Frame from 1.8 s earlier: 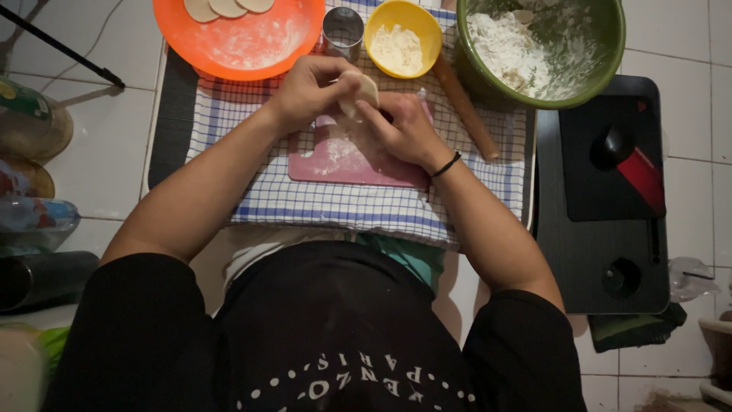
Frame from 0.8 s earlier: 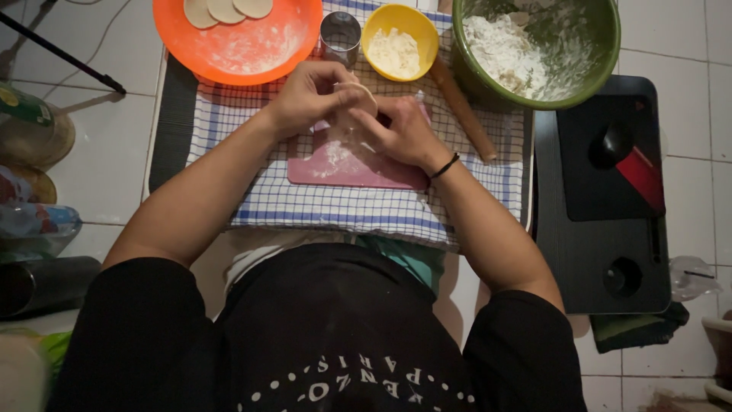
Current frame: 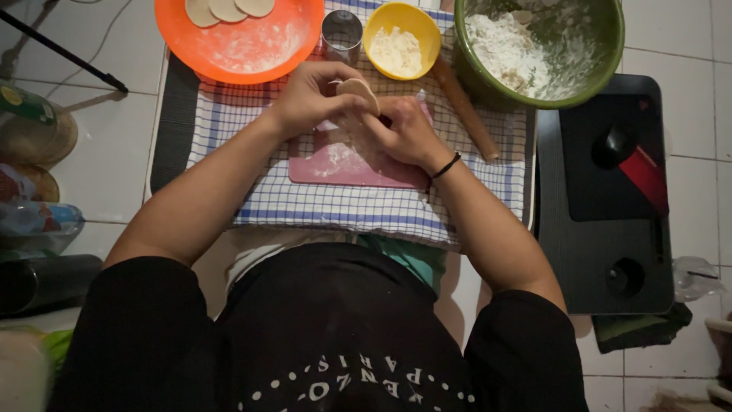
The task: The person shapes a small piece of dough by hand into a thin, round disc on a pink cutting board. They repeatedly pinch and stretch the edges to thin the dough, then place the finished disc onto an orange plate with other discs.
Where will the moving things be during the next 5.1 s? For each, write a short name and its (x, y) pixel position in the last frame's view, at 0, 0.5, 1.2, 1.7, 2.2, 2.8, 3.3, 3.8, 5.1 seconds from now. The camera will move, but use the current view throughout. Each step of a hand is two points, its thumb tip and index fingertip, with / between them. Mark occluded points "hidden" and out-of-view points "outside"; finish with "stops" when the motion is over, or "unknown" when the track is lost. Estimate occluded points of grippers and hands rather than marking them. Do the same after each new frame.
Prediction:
left hand: (368, 104)/(367, 90) (361, 84)/(361, 82) (365, 96)/(366, 91) (363, 95)/(362, 89) (361, 95)/(364, 88) (363, 97)/(364, 93) (359, 91)/(358, 93) (362, 101)/(356, 95) (364, 95)/(368, 93)
right hand: (361, 113)/(372, 130) (359, 106)/(360, 116) (362, 107)/(369, 123) (353, 114)/(357, 118) (353, 118)/(361, 124) (358, 109)/(356, 112) (351, 118)/(365, 126) (352, 115)/(363, 130) (358, 112)/(372, 131)

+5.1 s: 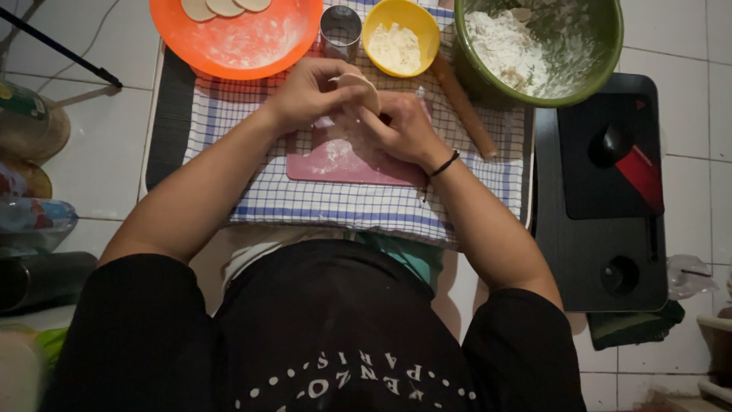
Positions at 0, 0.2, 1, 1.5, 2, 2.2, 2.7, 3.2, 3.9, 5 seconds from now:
right hand: (358, 108)/(372, 127) (359, 106)/(370, 120) (360, 109)/(373, 118) (350, 117)/(351, 113) (358, 114)/(363, 122) (354, 112)/(368, 122) (361, 111)/(375, 121) (357, 120)/(372, 127) (366, 110)/(378, 122) (363, 112)/(379, 125)

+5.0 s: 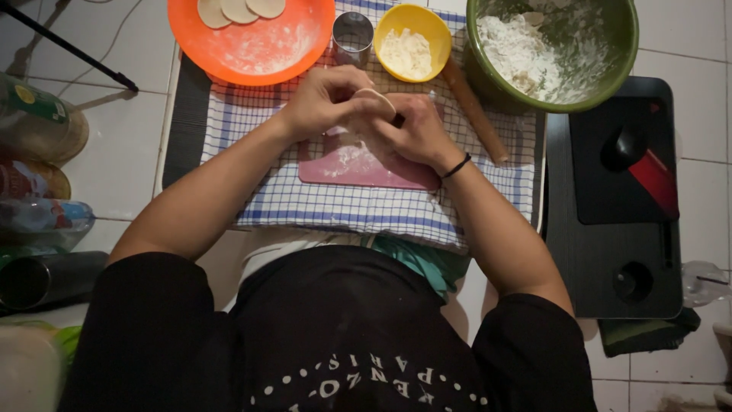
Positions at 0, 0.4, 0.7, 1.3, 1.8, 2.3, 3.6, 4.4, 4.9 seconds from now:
left hand: (379, 107)/(379, 103) (372, 105)/(370, 103) (374, 98)/(375, 99) (370, 95)/(368, 91) (369, 96)/(370, 98) (370, 95)/(373, 96) (371, 97)/(374, 90) (367, 86)/(368, 90) (369, 89)/(374, 87)
right hand: (369, 117)/(385, 130) (358, 125)/(368, 126) (365, 114)/(378, 128) (371, 106)/(380, 127) (371, 107)/(379, 123) (369, 111)/(387, 129) (385, 92)/(394, 118) (383, 93)/(386, 103) (386, 91)/(378, 90)

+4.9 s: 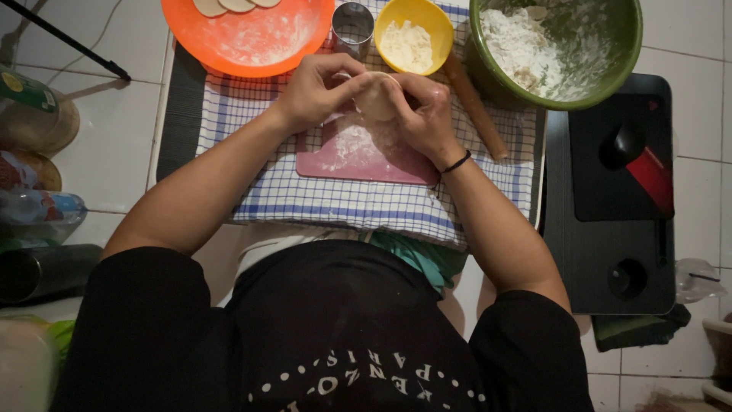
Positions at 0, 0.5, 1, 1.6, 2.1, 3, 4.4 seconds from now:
left hand: (370, 80)/(375, 79) (378, 108)/(380, 87) (376, 102)/(381, 89) (374, 107)/(381, 93) (370, 83)/(375, 77) (372, 90)/(373, 78) (372, 80)/(375, 79)

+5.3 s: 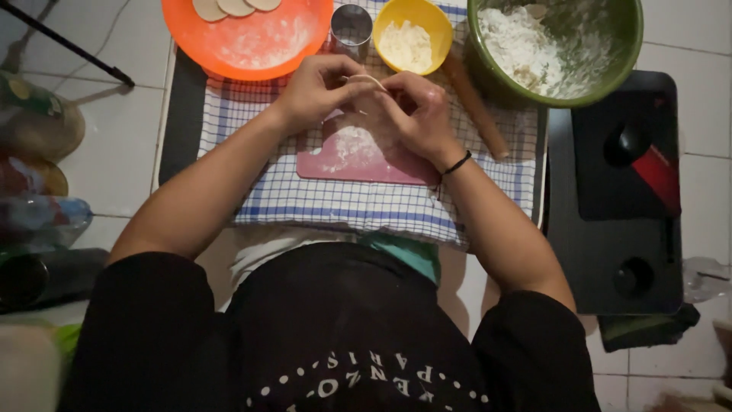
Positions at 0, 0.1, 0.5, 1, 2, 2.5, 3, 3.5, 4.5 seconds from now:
small flat dough disc: (366, 93) (367, 95) (368, 94) (368, 94) (372, 89) (374, 93) (372, 95) (376, 98) (380, 104)
left hand: (372, 86)/(373, 82) (371, 88)/(372, 84) (372, 83)/(375, 84) (373, 84)/(378, 84) (374, 105)/(372, 89) (371, 90)/(373, 88) (369, 85)/(368, 87) (374, 99)/(372, 94) (373, 107)/(377, 90)
right hand: (376, 93)/(376, 91) (374, 95)/(375, 94) (376, 93)/(378, 91) (374, 93)/(378, 91) (383, 89)/(386, 94) (384, 88)/(384, 93) (372, 101)/(374, 104) (372, 104)/(388, 119) (376, 98)/(395, 124)

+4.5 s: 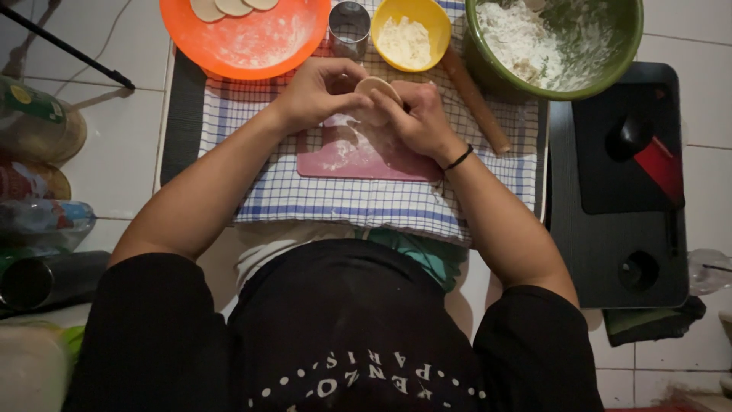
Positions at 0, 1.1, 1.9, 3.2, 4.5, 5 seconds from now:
small flat dough disc: (377, 100) (371, 95) (379, 91) (381, 118) (388, 125) (388, 125)
left hand: (371, 103)/(374, 85) (362, 77)/(363, 87) (373, 106)/(376, 90) (346, 42)/(377, 60) (379, 74)/(379, 88) (388, 96)/(387, 104)
right hand: (373, 94)/(394, 120) (373, 105)/(383, 126) (382, 84)/(379, 87) (389, 111)/(391, 95) (426, 57)/(422, 38) (413, 53)/(430, 53)

